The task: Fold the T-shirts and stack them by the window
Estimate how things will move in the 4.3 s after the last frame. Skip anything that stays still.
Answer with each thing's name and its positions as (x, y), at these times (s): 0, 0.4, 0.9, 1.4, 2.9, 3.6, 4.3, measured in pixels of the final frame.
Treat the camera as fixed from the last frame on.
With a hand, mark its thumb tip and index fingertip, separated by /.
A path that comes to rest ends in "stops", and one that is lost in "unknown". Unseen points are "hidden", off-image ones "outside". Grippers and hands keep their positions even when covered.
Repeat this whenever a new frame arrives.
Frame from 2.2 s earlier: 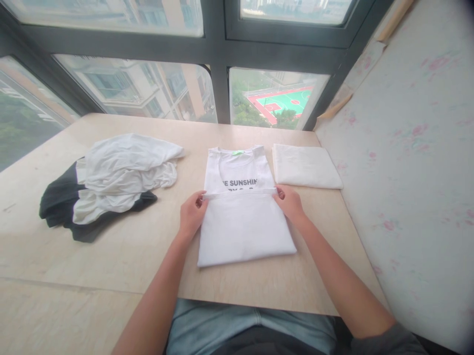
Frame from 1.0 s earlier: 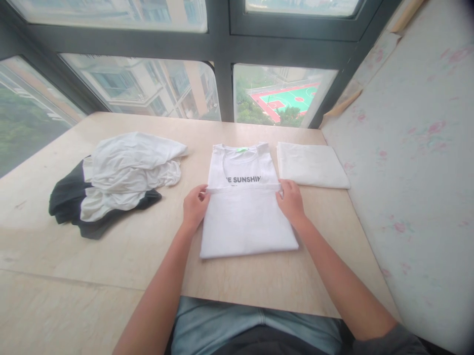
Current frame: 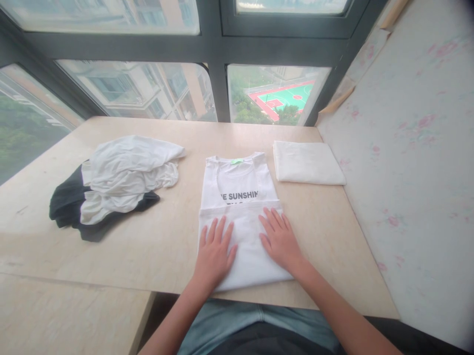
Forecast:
white T-shirt with SUNSHINE lettering: (243, 219) (245, 239) (245, 244) (245, 252) (242, 209) (242, 214) (253, 226)
left hand: (234, 245)/(233, 224) (234, 323)/(238, 289) (200, 320)/(218, 306) (181, 301)/(183, 294) (244, 215)/(242, 198) (212, 228)/(205, 214) (224, 226)/(221, 221)
right hand: (262, 233)/(259, 217) (277, 302)/(264, 284) (306, 303)/(286, 294) (321, 268)/(316, 258) (249, 211)/(248, 197) (270, 214)/(276, 200) (291, 222)/(288, 217)

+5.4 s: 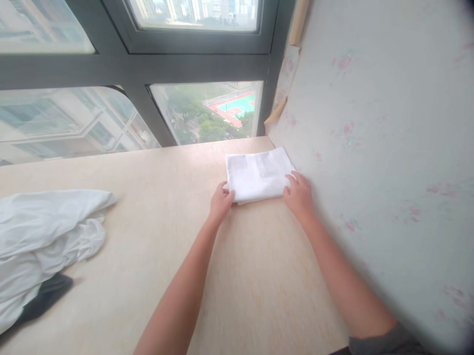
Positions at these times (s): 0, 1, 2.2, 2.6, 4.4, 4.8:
white T-shirt with SUNSHINE lettering: (259, 175) (257, 176) (259, 185) stops
white T-shirt with cartoon bear print: (44, 232) (44, 232) (44, 232) (39, 236) (160, 320) outside
right hand: (288, 187)/(286, 176) (294, 188)/(285, 182) (263, 237)/(254, 225) (263, 236)/(256, 225) unknown

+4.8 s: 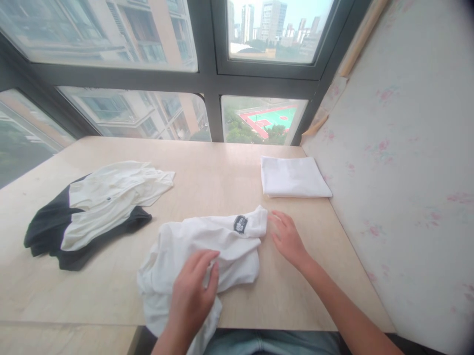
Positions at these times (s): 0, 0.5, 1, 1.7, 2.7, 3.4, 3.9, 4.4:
white T-shirt with cartoon bear print: (199, 254) (203, 268) (201, 260) (225, 232) (224, 241) (230, 234) (240, 261) (231, 255)
left hand: (214, 266)/(218, 255) (258, 289)/(259, 277) (236, 267)/(238, 267) (208, 236)/(208, 235) (238, 320)/(242, 315) (199, 274)/(200, 262) unknown
right hand: (276, 232)/(268, 217) (267, 228)/(260, 222) (279, 229)/(276, 229) (308, 233)/(307, 233) (304, 248)/(298, 240) (330, 240)/(326, 235) (383, 248)/(374, 245) (350, 236)/(347, 232)

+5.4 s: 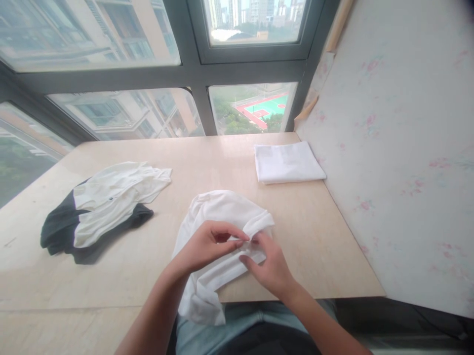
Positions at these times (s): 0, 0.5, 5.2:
white T-shirt with cartoon bear print: (218, 251) (220, 249) (232, 218)
left hand: (243, 242)/(248, 241) (247, 227)/(250, 226) unknown
right hand: (242, 257)/(245, 240) (260, 238)/(249, 232) (334, 248)/(329, 244)

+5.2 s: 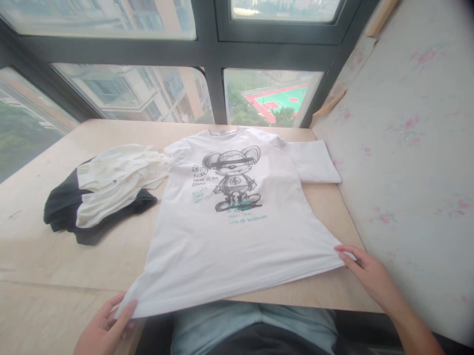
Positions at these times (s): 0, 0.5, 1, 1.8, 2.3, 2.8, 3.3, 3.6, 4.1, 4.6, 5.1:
white T-shirt with cartoon bear print: (236, 212) (234, 216) (232, 213) (233, 199) (233, 200) (238, 204) (233, 198) stops
right hand: (342, 256)/(336, 250) (288, 235)/(281, 233) (240, 208)/(238, 212) (241, 210)/(237, 212) (241, 209)/(237, 212) (241, 209)/(237, 212) (242, 209)/(238, 212) (241, 210)/(238, 212) (241, 210)/(238, 212) (241, 210)/(238, 212) (239, 204)/(238, 209)

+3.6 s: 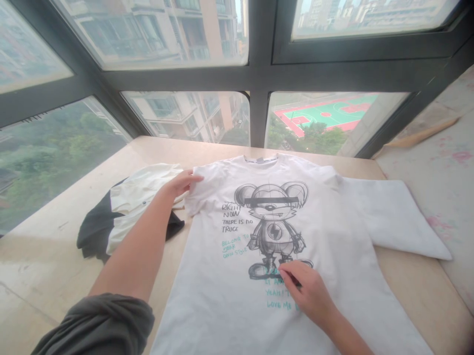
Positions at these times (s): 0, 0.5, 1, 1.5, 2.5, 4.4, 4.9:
white T-shirt with cartoon bear print: (274, 253) (273, 253) (273, 253) (272, 254) (267, 250) (290, 255) (289, 256)
left hand: (205, 181)/(204, 177) (197, 173)/(191, 170) (188, 183)/(183, 183) (222, 174)/(222, 176) (193, 211)/(198, 214) unknown
right hand: (285, 273)/(280, 275) (284, 273)/(279, 275) (285, 274)/(280, 275) (283, 266)/(279, 271) (215, 165)/(219, 170) (244, 170)/(245, 167) (237, 174)/(235, 168)

